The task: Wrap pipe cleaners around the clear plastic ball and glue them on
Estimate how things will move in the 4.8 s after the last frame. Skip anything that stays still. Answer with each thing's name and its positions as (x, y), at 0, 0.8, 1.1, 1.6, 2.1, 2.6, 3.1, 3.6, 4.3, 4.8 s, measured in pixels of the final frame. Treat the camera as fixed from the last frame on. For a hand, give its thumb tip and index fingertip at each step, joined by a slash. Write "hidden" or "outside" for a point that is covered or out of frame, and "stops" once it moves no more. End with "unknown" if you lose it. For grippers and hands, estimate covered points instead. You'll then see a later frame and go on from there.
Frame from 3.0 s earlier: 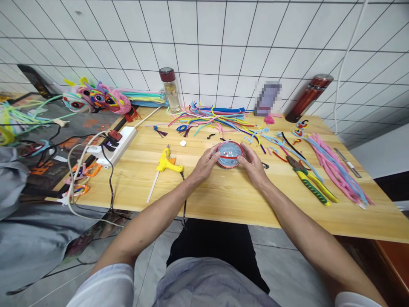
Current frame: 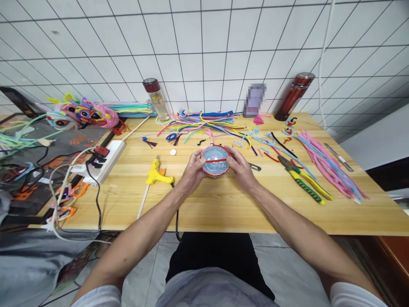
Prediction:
left hand: (206, 158)/(204, 153) (205, 157)/(204, 153) (205, 157)/(205, 150) (209, 160)/(209, 151) (211, 162)/(209, 153) (211, 162)/(210, 154) (214, 165)/(210, 154) (210, 163)/(209, 154) (212, 165)/(210, 155) (213, 166)/(210, 155)
right hand: (226, 157)/(223, 148) (226, 157)/(224, 149) (226, 157)/(224, 149) (219, 163)/(220, 148) stops

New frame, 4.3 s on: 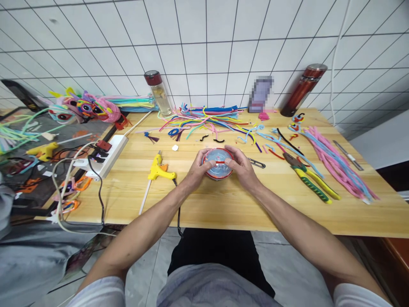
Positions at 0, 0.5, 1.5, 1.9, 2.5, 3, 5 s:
clear plastic ball with red pipe cleaner trim: (219, 163) (219, 163) (217, 163) (217, 164) (216, 165) (216, 165) (183, 138)
left hand: (215, 161)/(213, 151) (216, 163)/(213, 151) (217, 164)/(212, 150) (219, 166)/(211, 150) (218, 165)/(211, 152) (218, 165)/(211, 152) (186, 143)/(172, 123)

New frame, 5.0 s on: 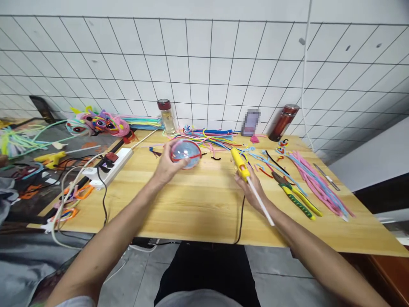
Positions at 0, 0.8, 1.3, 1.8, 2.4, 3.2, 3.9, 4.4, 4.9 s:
clear plastic ball with red pipe cleaner trim: (186, 154) (204, 168) (204, 169) (205, 168) (204, 168) (204, 168) (203, 167) (141, 121) (200, 143)
yellow hot glue gun: hidden (236, 177) (232, 181) (232, 182) (232, 181) (232, 181) (235, 179) (179, 177) (148, 177)
left hand: (189, 158)/(177, 142) (208, 179)/(203, 158) (209, 179)/(203, 158) (208, 180)/(204, 158) (208, 180)/(204, 158) (208, 179)/(204, 158) (207, 175)/(201, 156) (136, 125)/(126, 110) (203, 146)/(190, 132)

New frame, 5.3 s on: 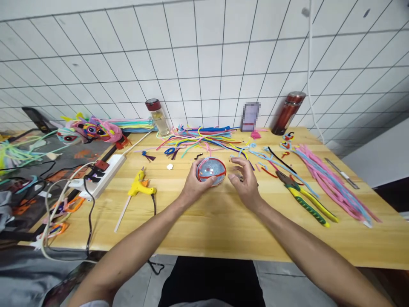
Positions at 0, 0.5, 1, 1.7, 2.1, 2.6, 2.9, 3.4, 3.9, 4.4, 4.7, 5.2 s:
left hand: (217, 177)/(205, 159) (219, 183)/(209, 164) stops
right hand: (230, 173)/(233, 162) (223, 181)/(225, 165) (222, 180)/(223, 167) stops

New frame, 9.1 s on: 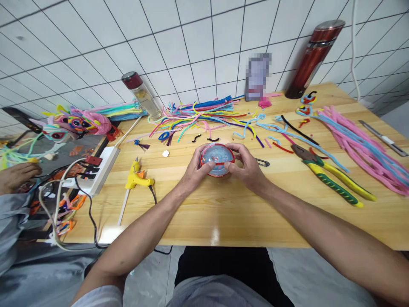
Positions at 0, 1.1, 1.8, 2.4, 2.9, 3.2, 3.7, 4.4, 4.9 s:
right hand: (222, 163)/(224, 148) (225, 162)/(227, 149) (227, 159)/(225, 148) (227, 158)/(225, 148) (239, 154)/(239, 161) (224, 162)/(228, 153) (227, 159)/(228, 154) (228, 160)/(226, 157) (229, 159)/(225, 158)

